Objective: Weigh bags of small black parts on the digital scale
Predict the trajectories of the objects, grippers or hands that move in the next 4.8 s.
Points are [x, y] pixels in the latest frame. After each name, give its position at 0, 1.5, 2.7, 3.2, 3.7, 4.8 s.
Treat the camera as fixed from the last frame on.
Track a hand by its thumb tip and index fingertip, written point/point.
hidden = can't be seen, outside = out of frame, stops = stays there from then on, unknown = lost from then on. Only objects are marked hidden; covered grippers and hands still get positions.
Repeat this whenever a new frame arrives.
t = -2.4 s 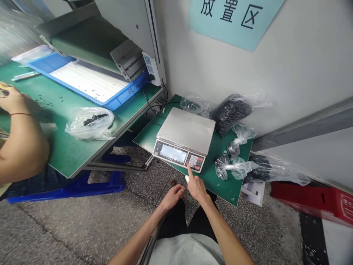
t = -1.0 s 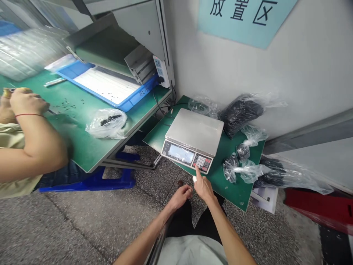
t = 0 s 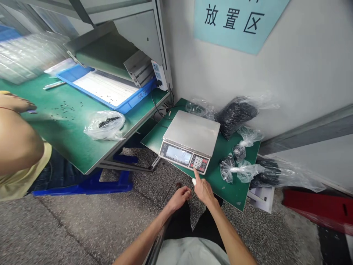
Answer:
small knotted bag of black parts: [243, 146] [243, 146] [243, 146] [243, 146] [243, 145] [230, 154]
right hand: [197, 182]/[196, 168] [206, 176]/[206, 161] [229, 185]/[225, 184] [230, 173]/[227, 172] [245, 154]/[245, 150] [233, 160]/[232, 152]

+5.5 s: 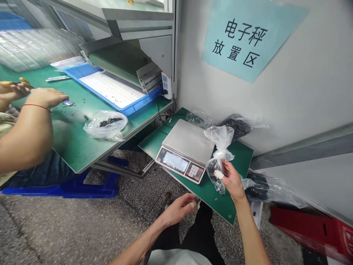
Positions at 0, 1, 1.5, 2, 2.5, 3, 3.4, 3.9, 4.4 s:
small knotted bag of black parts: [218, 163] [172, 193] [178, 190] [184, 192] [211, 190] [224, 171] [223, 165] stops
small knotted bag of black parts: [247, 183] [247, 183] [247, 183] [247, 183] [257, 178] [263, 159] [202, 131] [191, 136] [190, 137]
left hand: [196, 204]/[197, 200] [177, 193]/[177, 189] [179, 190]/[185, 188] [189, 199]/[189, 194] [214, 197]/[206, 194] [221, 182]/[218, 173] [206, 198]/[209, 197] [190, 209]/[196, 208] [191, 209]/[195, 209]
right hand: [215, 172]/[219, 162] [189, 206]/[187, 192] [190, 207]/[189, 190] [208, 197]/[208, 190] [225, 178]/[227, 170] [241, 168]/[242, 158] [202, 142]/[200, 130] [208, 163]/[207, 158] [199, 146]/[196, 135]

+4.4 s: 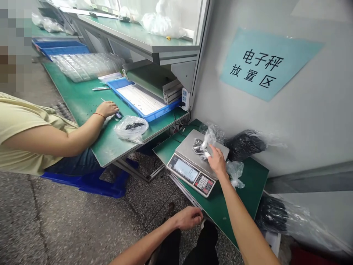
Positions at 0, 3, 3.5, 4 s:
small knotted bag of black parts: [204, 146] [248, 180] stops
left hand: [198, 222]/[203, 224] [222, 222]/[216, 219] [225, 223]/[218, 220] [223, 220]/[216, 217]
right hand: [211, 157]/[210, 146] [240, 212]/[242, 216] [235, 205]/[236, 207] [242, 213]/[240, 212]

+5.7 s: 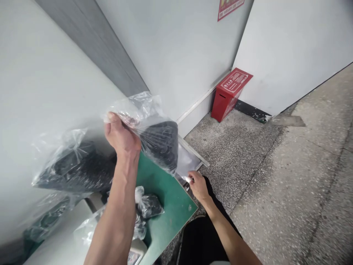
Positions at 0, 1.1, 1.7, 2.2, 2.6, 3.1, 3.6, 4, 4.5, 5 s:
large open bag of black parts: [155, 138] [177, 157] [178, 157] stops
empty translucent plastic bag: [185, 161] [208, 172] [210, 177] [194, 236] [166, 240] outside outside outside outside outside
left hand: [111, 110]/[121, 121] [156, 138]/[161, 147] [170, 143]/[171, 145] [188, 205]/[191, 191] [135, 233]/[148, 220] outside outside outside unknown
right hand: [193, 183]/[186, 176] [229, 170]/[228, 170] [231, 174]/[228, 168] [189, 194]/[189, 190] [200, 203]/[182, 212] [145, 196]/[142, 177] outside outside outside outside

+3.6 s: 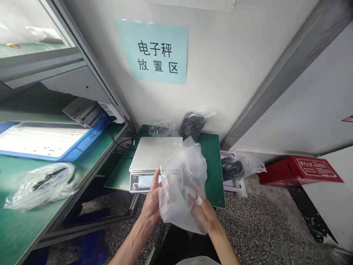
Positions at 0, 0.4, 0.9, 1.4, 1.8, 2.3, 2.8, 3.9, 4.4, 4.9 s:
empty translucent plastic bag: [183, 185] [179, 209] [168, 208] [153, 180] [154, 128] [158, 151] stops
left hand: [169, 187]/[159, 168] [155, 191]/[153, 181] [131, 199]/[136, 189] [116, 171]/[122, 171] [122, 131]/[125, 131] [136, 164]/[139, 166] [119, 182]/[124, 174] [158, 239]/[160, 238] [158, 238]/[160, 236] [159, 237]/[161, 235]
right hand: [197, 196]/[194, 188] [200, 205]/[194, 190] [196, 189]/[198, 186] [183, 161]/[179, 158] [183, 125]/[177, 123] [183, 160]/[177, 161] [181, 158]/[177, 152] [194, 184]/[193, 173] [186, 186]/[187, 181] [181, 185]/[184, 184]

